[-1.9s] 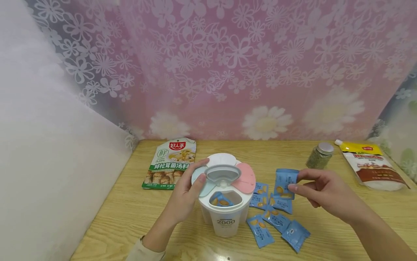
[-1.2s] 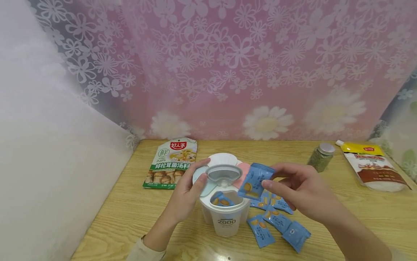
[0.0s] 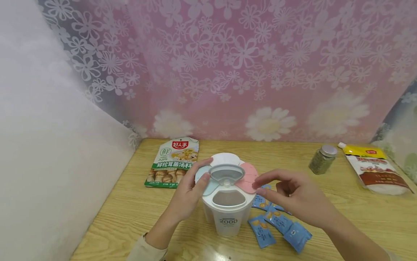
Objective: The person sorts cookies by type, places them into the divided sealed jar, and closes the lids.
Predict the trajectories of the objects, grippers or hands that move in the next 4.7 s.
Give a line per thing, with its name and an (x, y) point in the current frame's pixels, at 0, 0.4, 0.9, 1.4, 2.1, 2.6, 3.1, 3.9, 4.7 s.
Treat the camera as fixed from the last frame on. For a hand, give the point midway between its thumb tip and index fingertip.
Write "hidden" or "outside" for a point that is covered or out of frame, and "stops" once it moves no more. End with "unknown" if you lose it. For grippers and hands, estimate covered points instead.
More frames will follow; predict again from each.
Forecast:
blue cookie packet: (298, 236) (298, 236) (298, 236) (298, 236) (296, 236) (298, 231) (299, 216) (289, 202) (269, 190)
right hand: (263, 189) (278, 186) (287, 193) (299, 214) (298, 225) (302, 229) (303, 213) (297, 198) (279, 188)

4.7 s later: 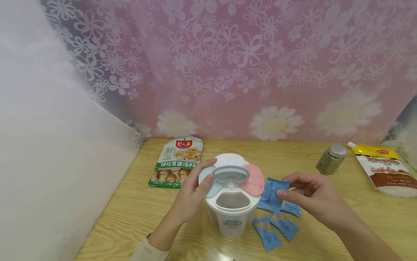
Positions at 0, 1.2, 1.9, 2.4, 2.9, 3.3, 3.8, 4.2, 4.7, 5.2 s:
blue cookie packet: (267, 233) (267, 233) (267, 233) (267, 233) (267, 233) (267, 233) (269, 230) (268, 223) (274, 214) (278, 205)
right hand: (286, 191) (256, 190) (275, 187) (273, 204) (270, 218) (271, 224) (272, 223) (275, 216) (278, 210) (285, 203)

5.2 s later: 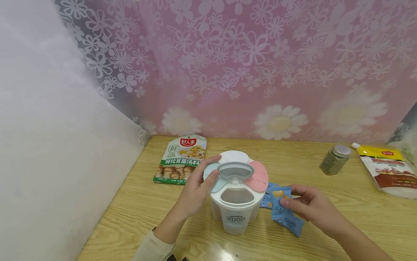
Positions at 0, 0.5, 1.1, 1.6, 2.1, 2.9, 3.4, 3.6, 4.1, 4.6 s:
blue cookie packet: (281, 202) (285, 194) (258, 183) (243, 191) hidden hidden hidden hidden hidden hidden
blue cookie packet: (291, 224) (291, 224) (291, 224) (291, 224) (291, 224) (291, 224) (291, 224) (291, 224) (291, 219) (290, 215)
right hand: (288, 201) (292, 192) (266, 181) (252, 190) (260, 188) (284, 200) (289, 213) (290, 216) (293, 220) (292, 221)

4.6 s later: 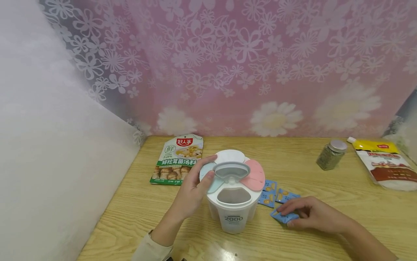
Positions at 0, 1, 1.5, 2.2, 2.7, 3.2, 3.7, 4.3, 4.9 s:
blue cookie packet: (285, 215) (285, 202) (288, 199) (278, 196) (258, 185) (239, 189) hidden hidden hidden
right hand: (290, 218) (289, 197) (292, 193) (284, 191) (263, 182) (248, 187) (250, 190) (269, 185) (281, 171)

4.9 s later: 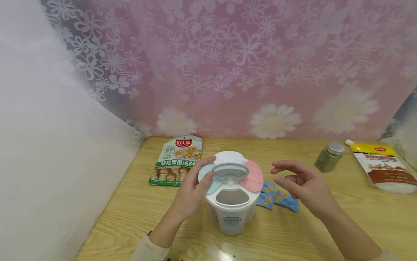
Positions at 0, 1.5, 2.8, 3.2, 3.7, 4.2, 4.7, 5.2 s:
blue cookie packet: (265, 201) (265, 198) (271, 195) (273, 189) (281, 178) (257, 181) (239, 190) hidden
right hand: (279, 173) (262, 196) (277, 190) (283, 181) (294, 173) (272, 174) (256, 187) (262, 188)

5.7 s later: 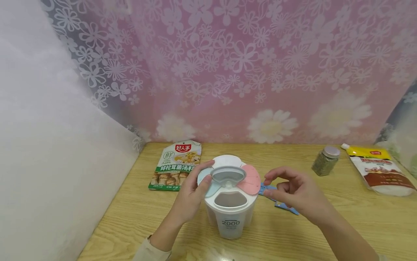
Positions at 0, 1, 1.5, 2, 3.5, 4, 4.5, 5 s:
blue cookie packet: (267, 191) (267, 191) (267, 191) (268, 189) (269, 177) (279, 168) (272, 173) (251, 176)
right hand: (270, 186) (268, 176) (269, 184) (269, 188) (273, 178) (282, 169) (276, 177) (254, 183)

